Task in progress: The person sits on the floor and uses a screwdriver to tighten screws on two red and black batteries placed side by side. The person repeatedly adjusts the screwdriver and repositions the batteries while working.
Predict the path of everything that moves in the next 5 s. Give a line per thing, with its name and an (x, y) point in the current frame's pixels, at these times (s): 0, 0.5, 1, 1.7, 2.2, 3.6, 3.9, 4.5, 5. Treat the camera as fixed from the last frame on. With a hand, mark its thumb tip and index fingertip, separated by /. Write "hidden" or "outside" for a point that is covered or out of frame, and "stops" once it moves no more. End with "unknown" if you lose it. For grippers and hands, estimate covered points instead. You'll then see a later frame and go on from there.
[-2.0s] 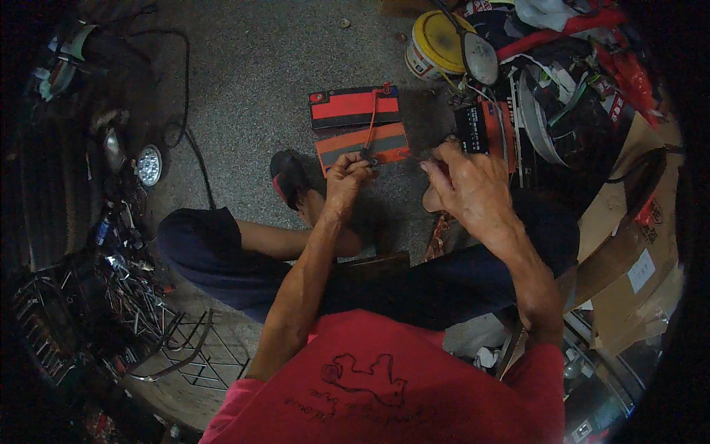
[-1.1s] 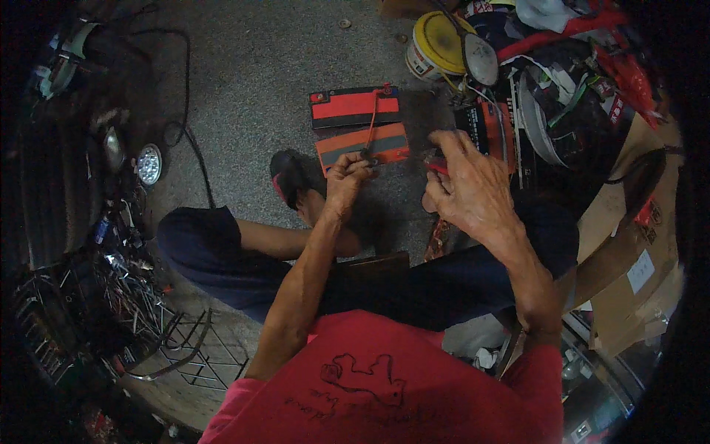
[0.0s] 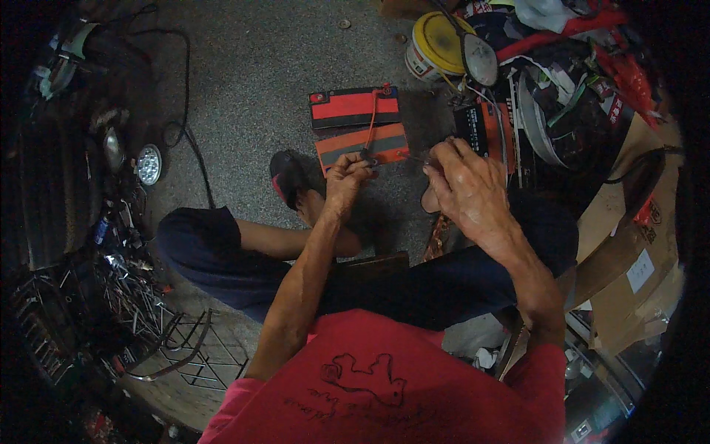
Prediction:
red-handled screwdriver: (427, 162) hidden hidden hidden hidden (439, 80) (440, 79) (431, 77) (434, 75)
left hand: (367, 169)/(362, 158) (363, 166)/(363, 160) (359, 226)/(358, 216) (354, 259)/(355, 252) (332, 246)/(328, 237) (374, 176)/(387, 154) (354, 173)/(360, 160) (357, 179)/(363, 168) (354, 181)/(368, 160)
right hand: (433, 172)/(440, 158) (443, 184)/(434, 153) (423, 173)/(427, 149) (407, 136)/(420, 119) (439, 73)/(455, 62) (441, 82)/(456, 83) (440, 79)/(453, 80) (434, 80)/(448, 81) (438, 75)/(450, 74)

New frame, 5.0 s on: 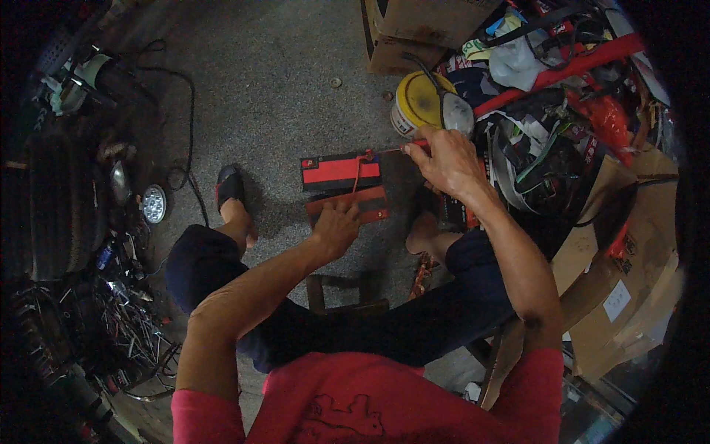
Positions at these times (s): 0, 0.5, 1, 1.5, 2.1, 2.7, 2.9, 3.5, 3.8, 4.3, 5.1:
red-handled screwdriver: (407, 147) (405, 141) (422, 141) (412, 142) (415, 142) (406, 140) (402, 139) (404, 140) (389, 146) (386, 144) (416, 151)
left hand: (340, 236)/(354, 217) (381, 202)/(379, 171) (372, 193)/(373, 163) (375, 193)/(374, 162) (373, 216)/(379, 175) (365, 190)/(367, 160) (364, 187)/(367, 160) (366, 190)/(369, 156) (373, 192)/(367, 156) (362, 209)/(365, 160) (360, 181)/(363, 151)
right hand: (411, 148)/(423, 144) (404, 142)/(418, 139) (421, 143)/(433, 141) (410, 146)/(421, 145) (413, 142)/(424, 143) (404, 144)/(415, 143) (398, 145)/(411, 139) (404, 146)/(415, 144) (396, 145)/(404, 137) (394, 133)/(393, 127) (416, 153)/(422, 144)

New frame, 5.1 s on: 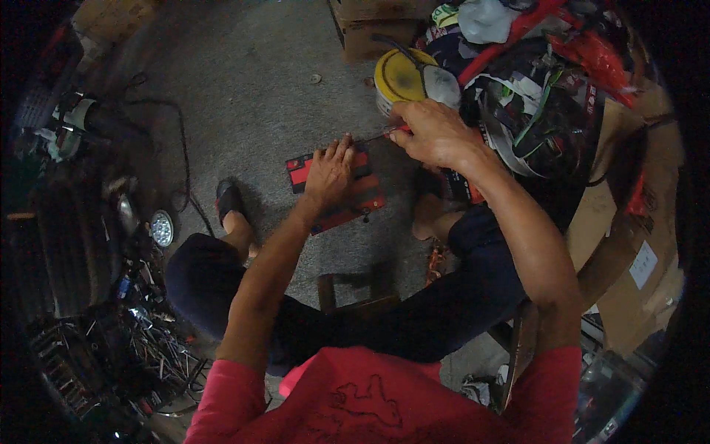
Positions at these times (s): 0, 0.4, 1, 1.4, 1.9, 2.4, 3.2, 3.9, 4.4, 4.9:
red-handled screwdriver: (395, 131) (394, 131) (394, 133) (392, 132) (394, 136) (392, 132) (379, 125) (386, 131) stops
left hand: (353, 172)/(350, 142) (348, 170)/(343, 136) (358, 156)/(346, 144) (359, 153)/(348, 141) (360, 154)/(344, 143) (360, 154)/(345, 144) (357, 153)/(345, 143) stops
right hand: (396, 133)/(402, 123) (395, 134)/(399, 119) (393, 134)/(403, 127) (393, 132)/(402, 125) (394, 138)/(404, 133) (393, 134)/(403, 127) (383, 124)/(384, 112) (386, 132)/(396, 124) stops

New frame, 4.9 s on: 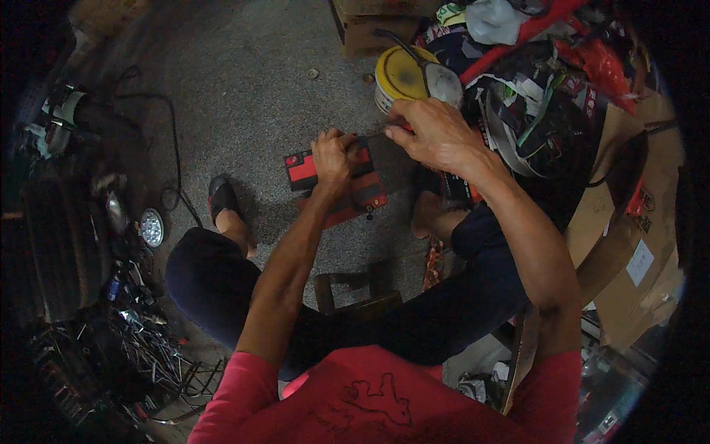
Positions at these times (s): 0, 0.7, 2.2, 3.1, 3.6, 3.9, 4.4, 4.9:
red-handled screwdriver: (394, 130) (392, 128) (360, 135) stops
left hand: (355, 147)/(354, 138) (355, 151)/(357, 143) (364, 195)/(352, 159) (345, 196)/(347, 163) stops
right hand: (394, 132)/(403, 123) (392, 130)/(403, 121) (360, 121)/(360, 111) (368, 119)/(360, 104) (368, 120)/(367, 109) (362, 121)/(369, 110) (370, 117)/(365, 106) (365, 115)/(369, 104)

